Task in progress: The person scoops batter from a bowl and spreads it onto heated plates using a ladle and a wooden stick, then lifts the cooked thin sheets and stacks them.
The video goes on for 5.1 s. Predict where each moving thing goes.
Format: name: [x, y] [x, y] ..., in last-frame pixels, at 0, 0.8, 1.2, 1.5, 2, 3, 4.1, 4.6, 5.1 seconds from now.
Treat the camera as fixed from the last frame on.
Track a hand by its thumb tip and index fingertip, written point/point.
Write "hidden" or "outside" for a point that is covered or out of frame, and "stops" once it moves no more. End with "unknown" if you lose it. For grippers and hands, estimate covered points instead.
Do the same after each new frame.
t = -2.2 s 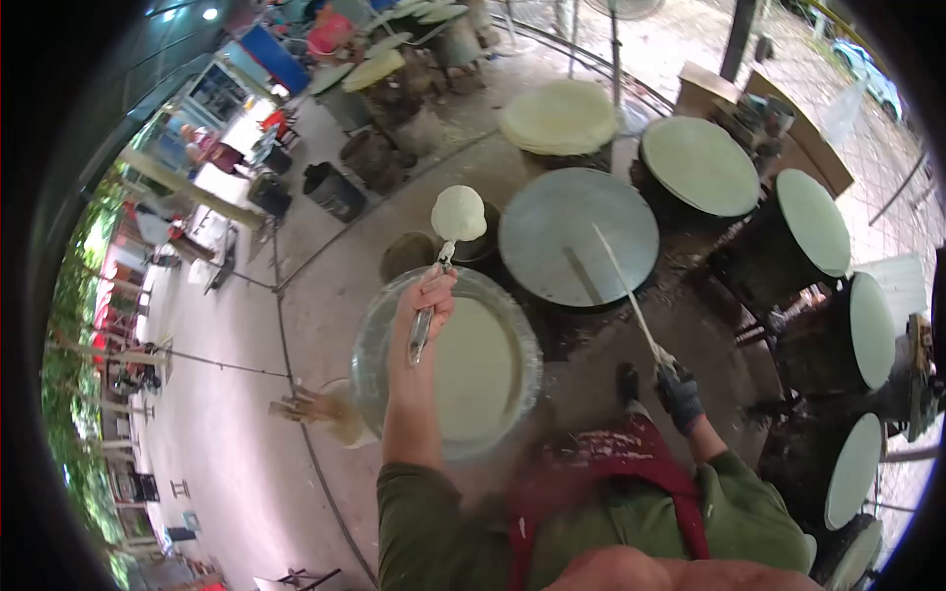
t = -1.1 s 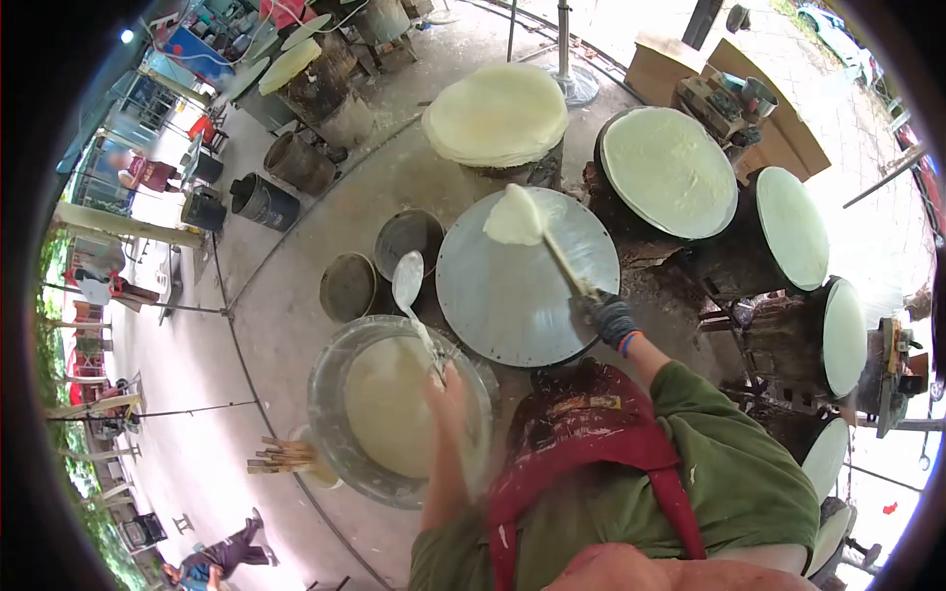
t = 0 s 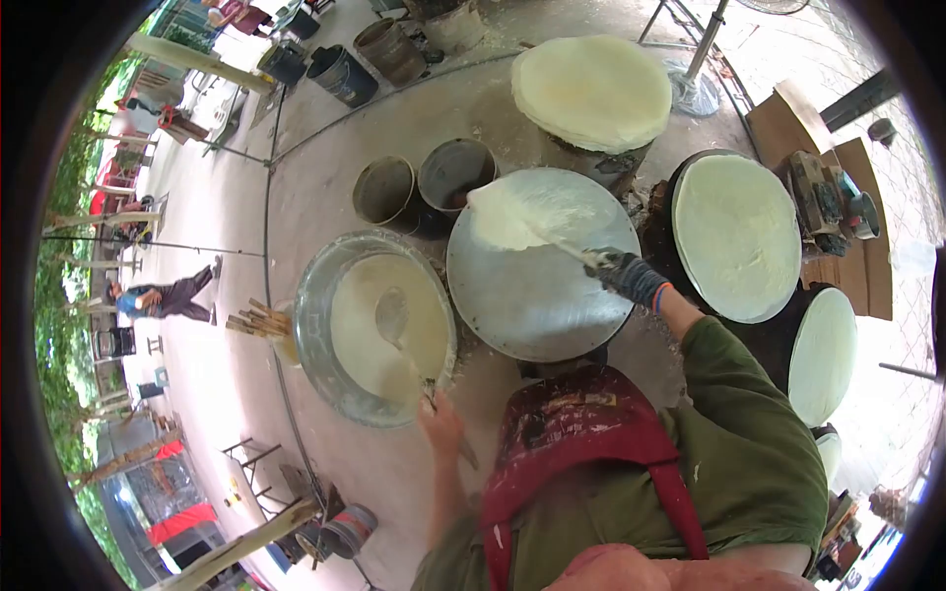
metal ladle: [415, 369] [430, 349] [454, 337] [502, 378] [357, 417] [454, 452] [514, 329] [519, 310] [501, 277]
long flat wooden stick: [540, 236] [530, 265] [530, 272] [589, 313] [526, 324] [601, 288] [640, 289] [584, 309] [548, 347]
left hand: [437, 392]/[440, 397] [446, 368]/[444, 371] [462, 375]/[453, 378] [494, 425]/[488, 426] [378, 443]/[380, 440] [472, 469]/[479, 470] [528, 346]/[529, 356] [524, 327]/[524, 332] [459, 309]/[468, 314]
right hand: [595, 268]/[593, 264] [599, 274]/[588, 271] [605, 281]/[597, 274] [630, 351]/[615, 346] [512, 360]/[524, 356] [623, 332]/[624, 324] [658, 333]/[657, 339] [592, 377]/[594, 369] [575, 401]/[584, 396]

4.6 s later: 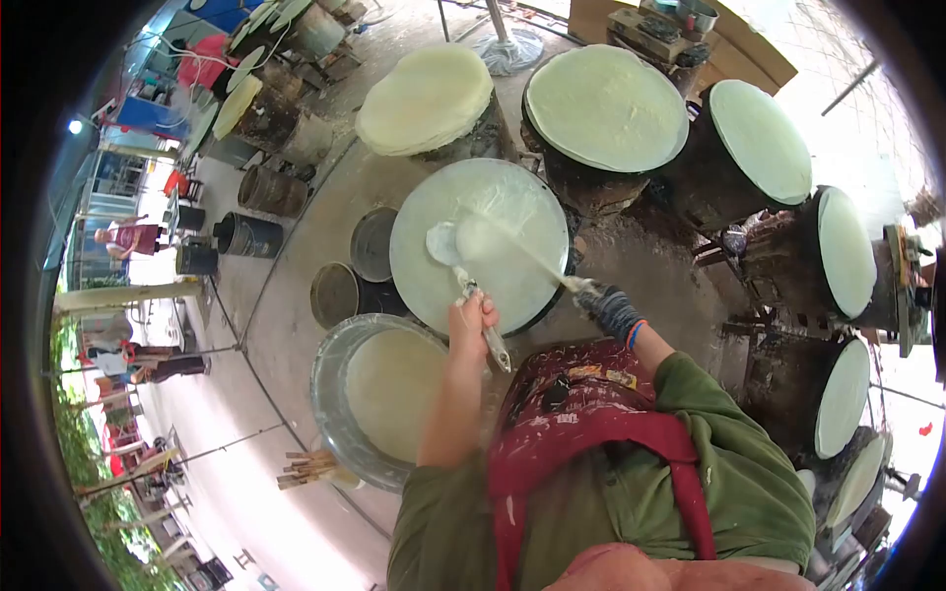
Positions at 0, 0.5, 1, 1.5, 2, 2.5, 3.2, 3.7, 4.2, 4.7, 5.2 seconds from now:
metal ladle: [464, 281] [435, 269] [792, 358] [897, 383] [899, 353] [908, 324] [909, 401] [905, 428] [864, 429] [901, 369] [874, 338]
long flat wooden stick: [528, 253] [515, 297] [788, 390] [808, 489] [846, 451] [896, 434] [916, 452] [886, 441] [863, 469] [848, 443] [857, 419]
thin round pale sheet: [843, 397] [843, 397] [843, 397] [843, 397] [843, 397] [872, 402] [880, 488] [862, 480] stops
left hand: [479, 291]/[482, 295] [422, 316]/[432, 316] [766, 357]/[774, 380] [894, 376]/[893, 394] [899, 344]/[893, 359] [907, 318]/[901, 331] [910, 394]/[904, 407] [905, 426]/[899, 436] [858, 432]/[856, 425] [891, 378]/[893, 370] [867, 339]/[862, 336]
right hand: [577, 299]/[576, 294] [574, 324]/[579, 315] [764, 441]/[769, 433] [781, 510]/[785, 513] [834, 451]/[837, 462] [887, 436]/[888, 438] [902, 490]/[904, 486] [870, 475]/[872, 472] [848, 477]/[847, 483] [838, 442]/[833, 443] [845, 425]/[840, 422]

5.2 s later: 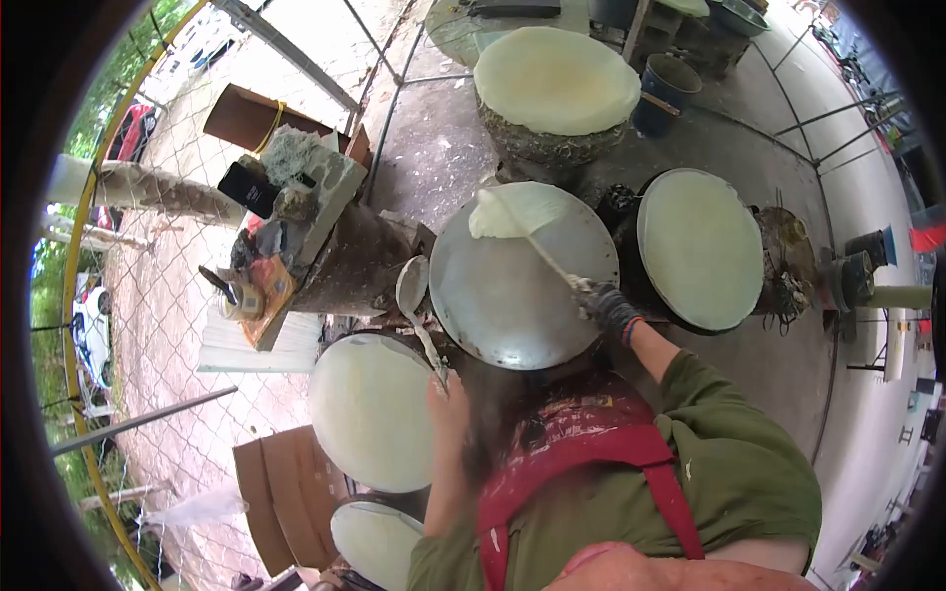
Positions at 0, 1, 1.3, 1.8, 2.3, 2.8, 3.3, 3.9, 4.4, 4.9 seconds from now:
metal ladle: [427, 343] [462, 406] [464, 412] [463, 356] [531, 401] [437, 488] [491, 479] [527, 445] [542, 463] [539, 353]
long flat wooden stick: [538, 245] [528, 245] [509, 230] [522, 267] [570, 318] [557, 308] [573, 292] [592, 280] [536, 251] [585, 266]
left hand: [452, 377]/[454, 381] [495, 422]/[498, 426] [497, 426]/[498, 430] [482, 385]/[475, 389] [542, 442]/[536, 442] [471, 508]/[473, 509] [526, 492]/[528, 491] [561, 460]/[565, 460] [571, 475]/[576, 475] [561, 369]/[565, 377]
right hand: [575, 288]/[571, 288] [578, 252]/[577, 253] [573, 244]/[569, 240] [579, 258]/[571, 253] [619, 363]/[601, 367] [570, 360]/[569, 367] [605, 332]/[606, 330] [634, 308]/[633, 289] [607, 293]/[601, 275] [628, 304]/[620, 299]

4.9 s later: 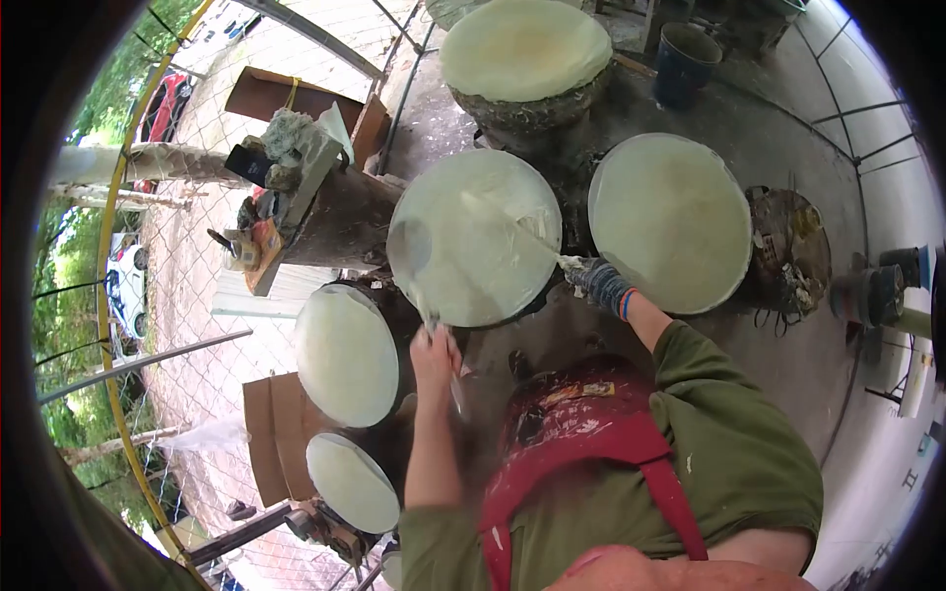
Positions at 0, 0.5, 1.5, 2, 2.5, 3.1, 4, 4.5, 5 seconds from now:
metal ladle: [424, 306] [451, 278] [353, 499] [358, 562] [376, 580] outside outside outside outside
long flat wooden stick: [525, 230] [533, 263] [441, 334] [323, 316] [290, 320] [296, 561] outside outside outside
thin round pale sheet: [346, 355] [346, 355] [346, 355] [346, 355] [349, 358] [321, 537] [437, 569] [441, 563] outside
left hand: [443, 324]/[452, 332] [459, 285]/[466, 286] [363, 514]/[373, 511] [372, 575]/[371, 569] outside/[383, 585] outside outside outside outside
right hand: [567, 272]/[564, 266] [550, 302]/[548, 305] [506, 356]/[508, 340] [367, 332]/[366, 310] [320, 310]/[304, 292] [289, 534]/[274, 534] outside [389, 586]/[379, 590] outside

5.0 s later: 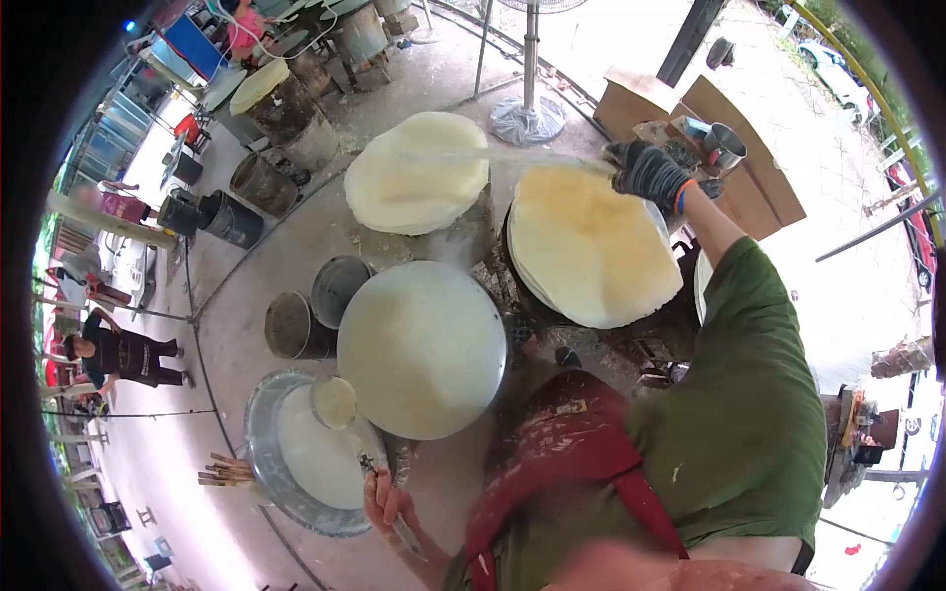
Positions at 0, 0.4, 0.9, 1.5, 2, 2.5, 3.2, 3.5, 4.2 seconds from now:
metal ladle: [361, 448] [356, 466] [352, 493] [343, 492] [351, 472] [362, 549] [253, 556] [318, 498] [648, 216]
long flat wooden stick: [510, 157] [365, 49] [346, 237] [335, 279] [400, 444] [423, 534] [463, 482] [529, 413] [680, 228]
thin round pale sheet: [591, 245] [539, 144] [415, 167] stops
left hand: [366, 487]/[381, 479] [363, 495]/[373, 483] [370, 522]/[375, 507] [361, 512]/[362, 512] [350, 484]/[351, 489] [368, 558]/[374, 564] [272, 563]/[285, 564] [319, 511]/[337, 516] [647, 227]/[657, 242]
right hand: [617, 180]/[607, 148] [492, 52]/[488, 46] [397, 200]/[396, 199] [406, 313]/[408, 294] [459, 502]/[462, 483] [489, 566]/[485, 561] [508, 534]/[506, 516] [567, 487]/[567, 472] [684, 305]/[687, 296]

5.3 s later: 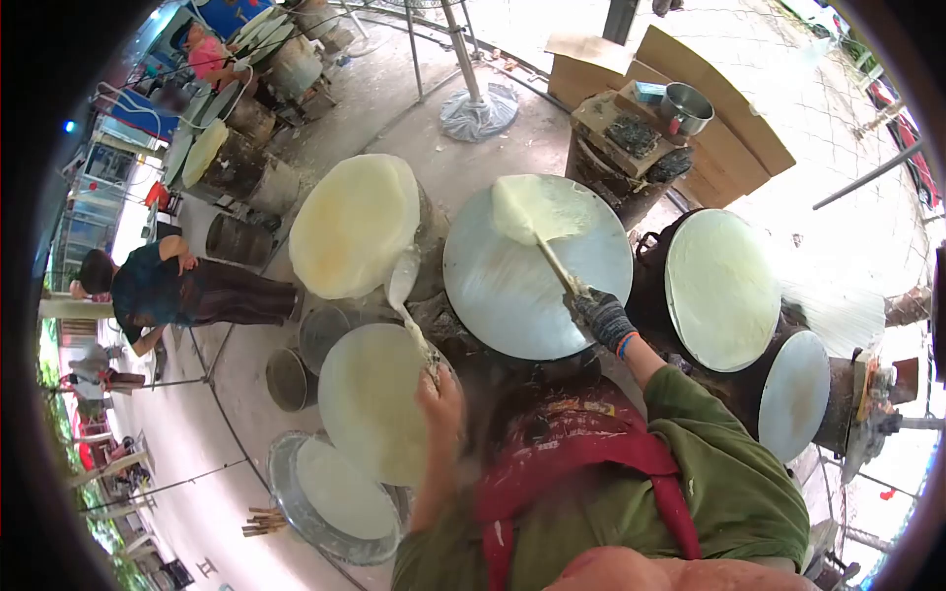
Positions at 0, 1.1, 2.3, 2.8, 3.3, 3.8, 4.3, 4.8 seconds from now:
metal ladle: [417, 334] [455, 376] [507, 386] [403, 434] [465, 452] [501, 432] [514, 433] [549, 308]
long flat wooden stick: [544, 247] [526, 254] [566, 297] [550, 301] [571, 310] [590, 324] [540, 234] [622, 274]
left hand: [440, 369]/[441, 375] [480, 402]/[482, 413] [507, 420]/[499, 421] [427, 464]/[429, 463] [490, 475]/[498, 478] [521, 454]/[527, 458] [535, 453]/[540, 462] [561, 330]/[563, 342]
right hand: [577, 297]/[573, 301] [593, 266]/[592, 265] [597, 362]/[580, 362] [559, 367]/[558, 362] [596, 354]/[597, 348] [633, 347]/[635, 340] [605, 286]/[609, 276] [651, 322]/[645, 320]

